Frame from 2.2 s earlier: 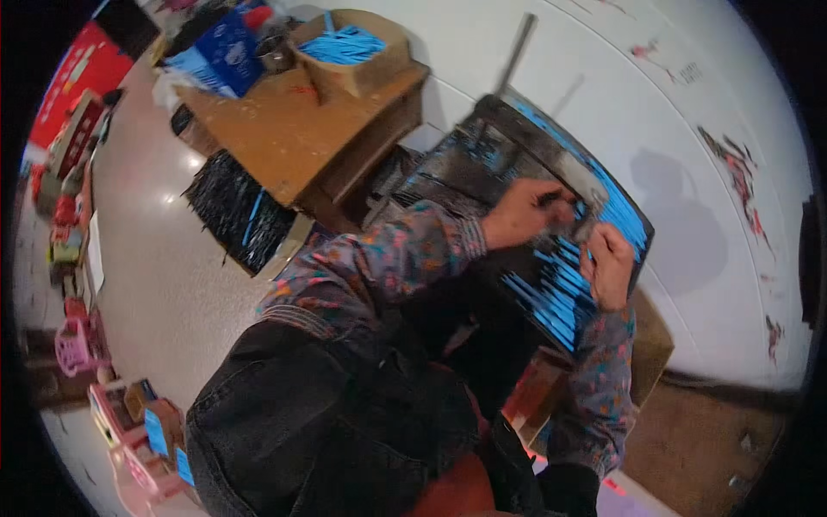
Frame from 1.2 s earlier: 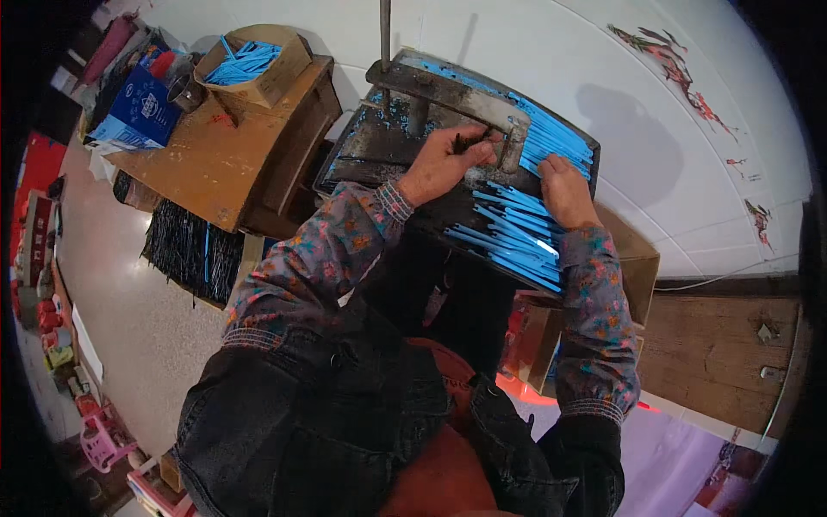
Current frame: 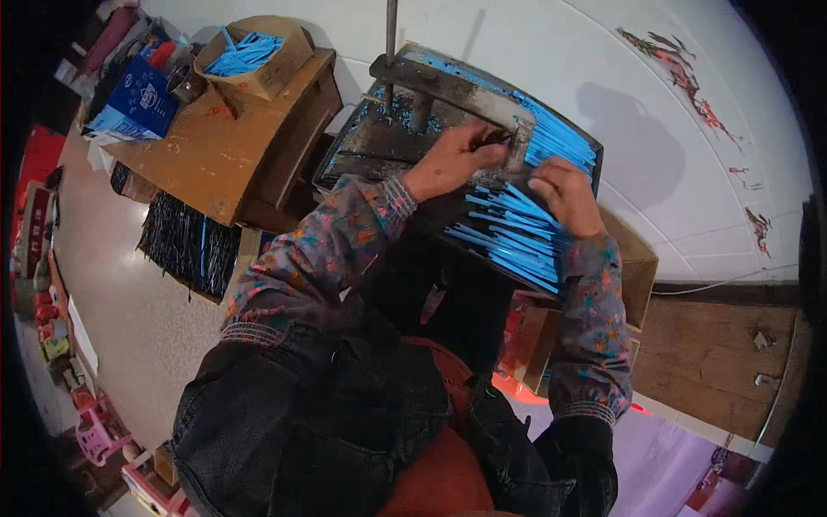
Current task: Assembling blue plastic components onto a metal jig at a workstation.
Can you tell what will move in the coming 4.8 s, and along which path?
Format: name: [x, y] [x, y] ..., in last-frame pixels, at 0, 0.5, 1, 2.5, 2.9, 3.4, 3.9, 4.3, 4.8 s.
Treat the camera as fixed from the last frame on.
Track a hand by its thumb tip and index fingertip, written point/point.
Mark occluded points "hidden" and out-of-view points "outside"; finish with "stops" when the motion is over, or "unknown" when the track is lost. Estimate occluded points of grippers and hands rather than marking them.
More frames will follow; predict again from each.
right hand: [529, 196]/[534, 194] [542, 174]/[540, 165] [524, 160]/[526, 160] [550, 172]/[550, 162] [529, 160]/[526, 152] [549, 190]/[546, 188] [550, 175]/[545, 162] [527, 170]/[524, 170] [542, 164]/[541, 165]

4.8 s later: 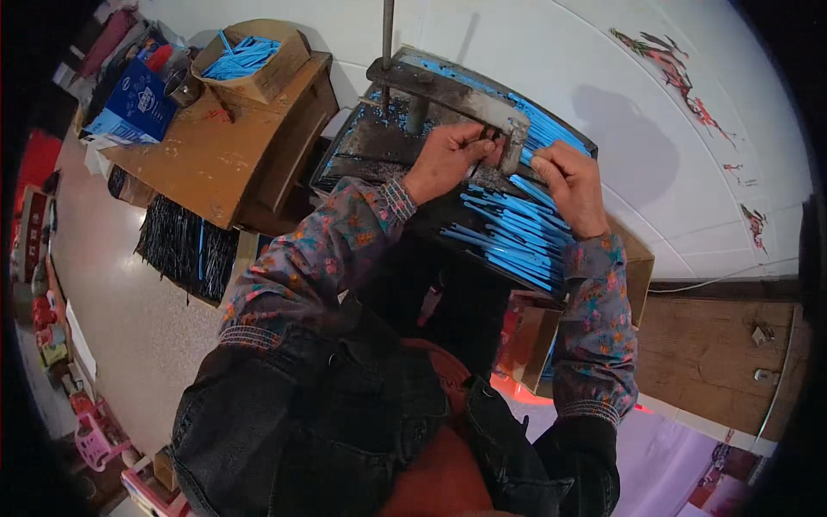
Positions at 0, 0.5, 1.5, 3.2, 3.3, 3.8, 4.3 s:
bundle of blue plastic sticks with black tips: [512, 233] [512, 233] [512, 233] [524, 213] [525, 213] [582, 192] [527, 186]
left hand: [489, 150]/[488, 159] [486, 148]/[491, 153] [475, 146]/[476, 145] [465, 209]/[475, 190] [460, 206]/[469, 184] [548, 259]/[574, 178] [559, 233]/[567, 160]
right hand: [536, 164]/[535, 165] [526, 164]/[526, 163] [531, 163]/[532, 152] [522, 224]/[511, 170] [523, 224]/[512, 171] [548, 216]/[596, 159] [507, 225]/[575, 183]

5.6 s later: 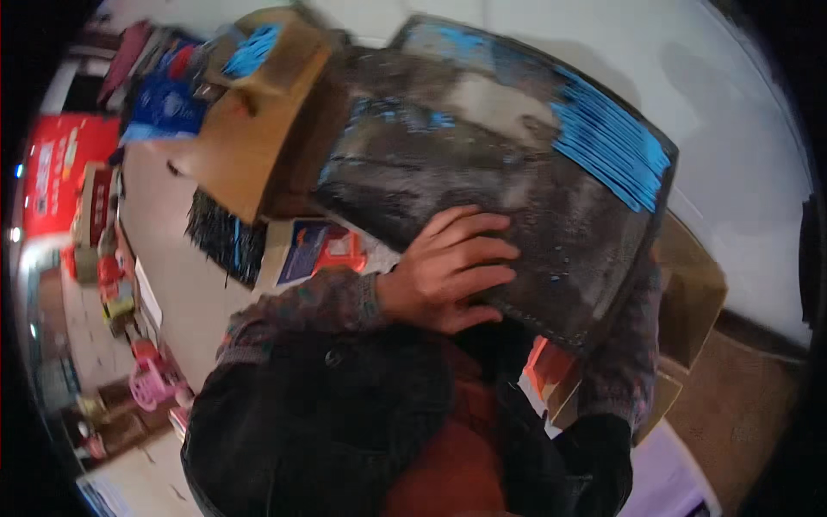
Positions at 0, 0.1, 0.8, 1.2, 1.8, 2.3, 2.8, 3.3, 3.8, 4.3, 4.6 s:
thick bunch of thin black strips: [368, 207] [368, 207] [389, 200] [373, 172] [374, 145] [373, 171] [362, 149] [396, 147] [404, 153] [444, 146] [467, 133]
blue plastic stick: hidden hidden hidden hidden hidden hidden hidden hidden [565, 174] [538, 182] [542, 161]
left hand: [491, 307]/[504, 271] [453, 274]/[460, 243] [359, 203]/[370, 183] [361, 190]/[377, 169] [342, 159]/[351, 130] [355, 178]/[366, 151] [377, 163]/[393, 133] [414, 167]/[435, 141] [433, 156]/[455, 149] [479, 157]/[494, 146] [493, 152]/[504, 142]
right hand: [633, 222]/[642, 207] [643, 218]/[649, 204] [590, 300]/[599, 290] [595, 347]/[603, 342] [512, 355]/[517, 342] [504, 414]/[505, 397] [614, 225]/[617, 214] [567, 183]/[568, 166] [575, 192]/[573, 171] [547, 195]/[544, 177] [541, 170]/[535, 157]

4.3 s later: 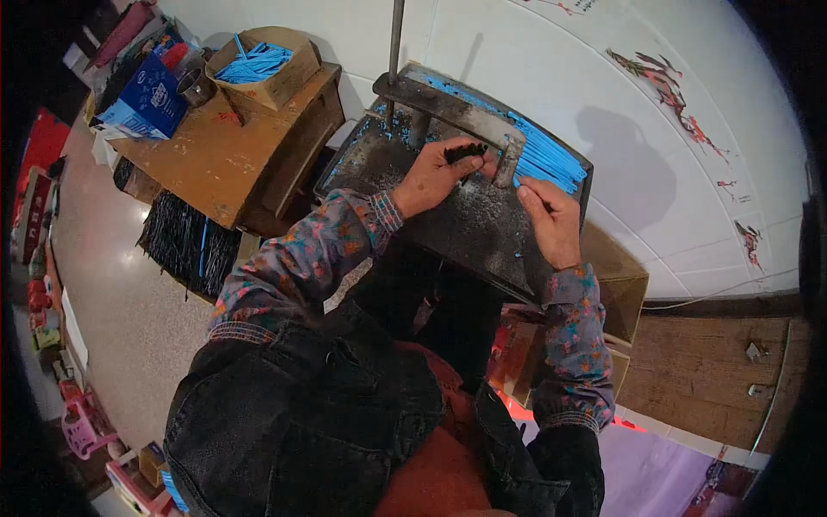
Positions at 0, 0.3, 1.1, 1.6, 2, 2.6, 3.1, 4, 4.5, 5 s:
blue plastic stick: [521, 184] [521, 173] [516, 169] [515, 242] [515, 242] [515, 242] [515, 242] [515, 242] hidden hidden
blue plastic stick: hidden hidden hidden [523, 191] [525, 184] [510, 207] hidden hidden hidden hidden
right hand: [524, 195]/[521, 184] [518, 180]/[513, 173] [523, 180]/[519, 178] [529, 202]/[531, 191] [533, 199]/[538, 191] [521, 217]/[523, 213] [521, 184]/[517, 187] [523, 181]/[521, 181] [521, 200]/[525, 197] [509, 183]/[512, 189]

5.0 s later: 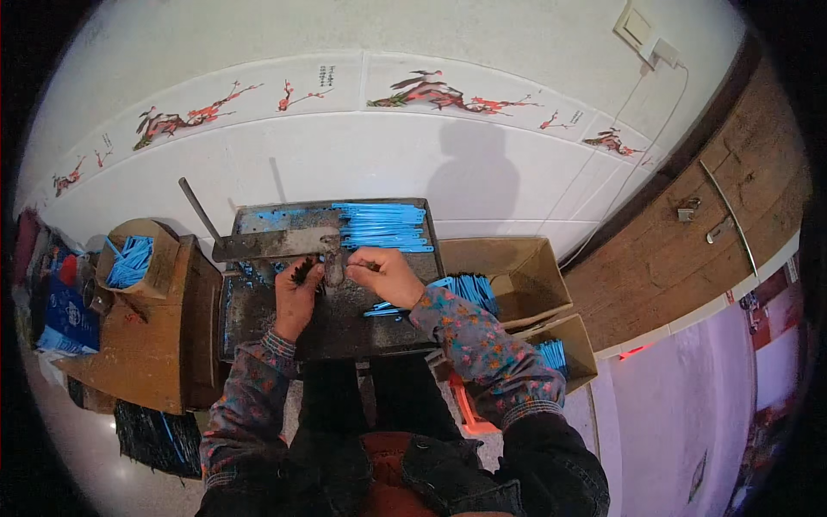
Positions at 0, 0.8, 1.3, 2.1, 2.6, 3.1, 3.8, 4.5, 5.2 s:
thick bunch of thin black strips: [304, 270] [309, 274] [307, 267] [313, 274] [309, 272] [322, 265] [325, 252] [339, 242] [333, 247]
left hand: [321, 269]/[322, 267] [325, 274]/[328, 262] [326, 268]/[330, 265] [329, 273]/[333, 267] [329, 270]/[332, 263] [334, 268]/[336, 252] [342, 255]/[345, 253] [351, 245]/[353, 247] [345, 250]/[349, 244]
right hand: [352, 272]/[357, 275] [390, 258]/[382, 248] [361, 271]/[359, 268] [386, 257]/[378, 248] [393, 263]/[383, 253] [365, 259]/[360, 259] [388, 234]/[378, 236] [392, 228]/[385, 230] [391, 219]/[387, 221]

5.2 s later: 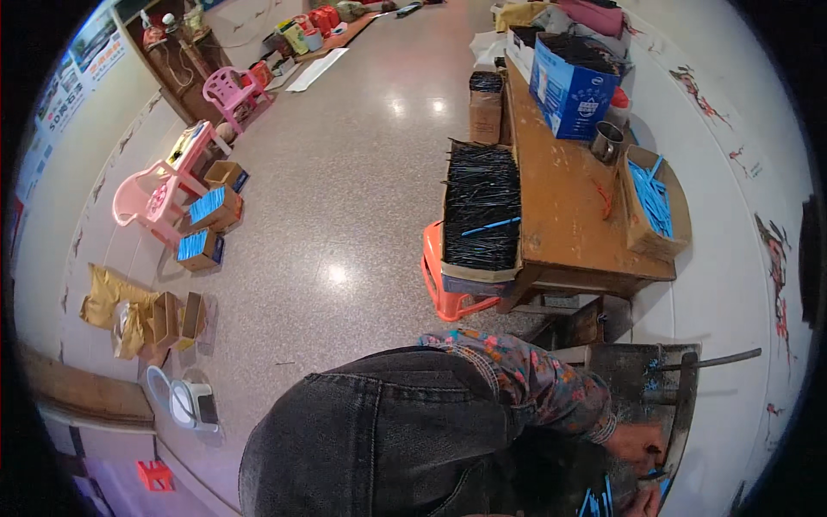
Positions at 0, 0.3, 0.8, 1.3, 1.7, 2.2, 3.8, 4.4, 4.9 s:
thick bunch of thin black strips: [654, 452] [652, 449] [648, 458] [650, 435] [650, 433] [620, 443] [630, 445] [628, 447] [630, 452]
blue plastic stick: hidden hidden hidden [650, 471] [643, 465] [623, 476] [603, 501] stops
left hand: [648, 465]/[651, 468] [646, 465]/[649, 469] [642, 472]/[643, 472] [647, 451]/[653, 452] [647, 449]/[649, 450] [637, 453]/[642, 457] [624, 466]/[618, 468] [624, 464]/[614, 467] [630, 465]/[618, 472]
right hand: [650, 487]/[648, 482] [648, 486]/[645, 480] [640, 494]/[639, 490] [639, 484]/[643, 480] [635, 480]/[637, 478] [619, 475]/[627, 474] [600, 491]/[602, 487] stops

